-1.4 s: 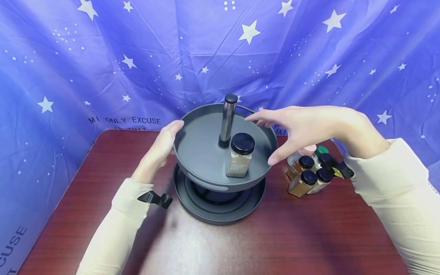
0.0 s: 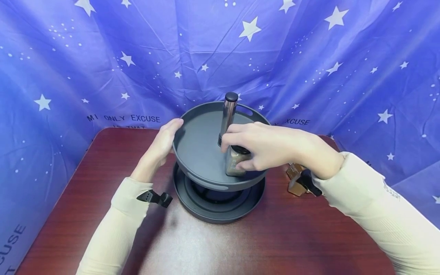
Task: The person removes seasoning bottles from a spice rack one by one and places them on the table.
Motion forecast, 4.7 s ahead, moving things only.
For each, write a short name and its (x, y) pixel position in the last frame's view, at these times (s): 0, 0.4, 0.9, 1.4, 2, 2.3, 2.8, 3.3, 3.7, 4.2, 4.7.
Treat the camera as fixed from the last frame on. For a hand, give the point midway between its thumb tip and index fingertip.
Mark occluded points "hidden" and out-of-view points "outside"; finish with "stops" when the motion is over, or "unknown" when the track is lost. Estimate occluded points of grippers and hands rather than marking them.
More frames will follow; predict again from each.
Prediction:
black-capped glass jar of pale seasoning: (239, 156) (238, 155) (241, 154) (253, 147) (268, 137) (276, 130) (289, 121) (300, 122) (306, 124) (305, 125) (302, 126)
right hand: (237, 161) (239, 161) (241, 158) (253, 148) (267, 136) (275, 130) (287, 119) (300, 119) (306, 121) stops

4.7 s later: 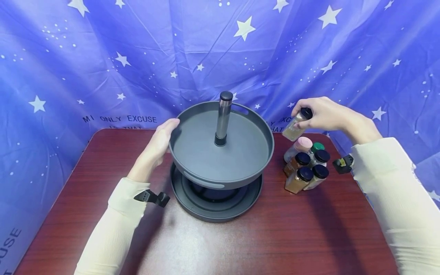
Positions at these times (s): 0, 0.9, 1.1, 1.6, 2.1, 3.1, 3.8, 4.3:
black-capped glass jar of pale seasoning: (298, 125) (288, 138) (288, 141) (286, 146) (282, 151) (281, 157) stops
right hand: (301, 121) (292, 134) (292, 136) (290, 142) (287, 148) (286, 154) (287, 154) (289, 153)

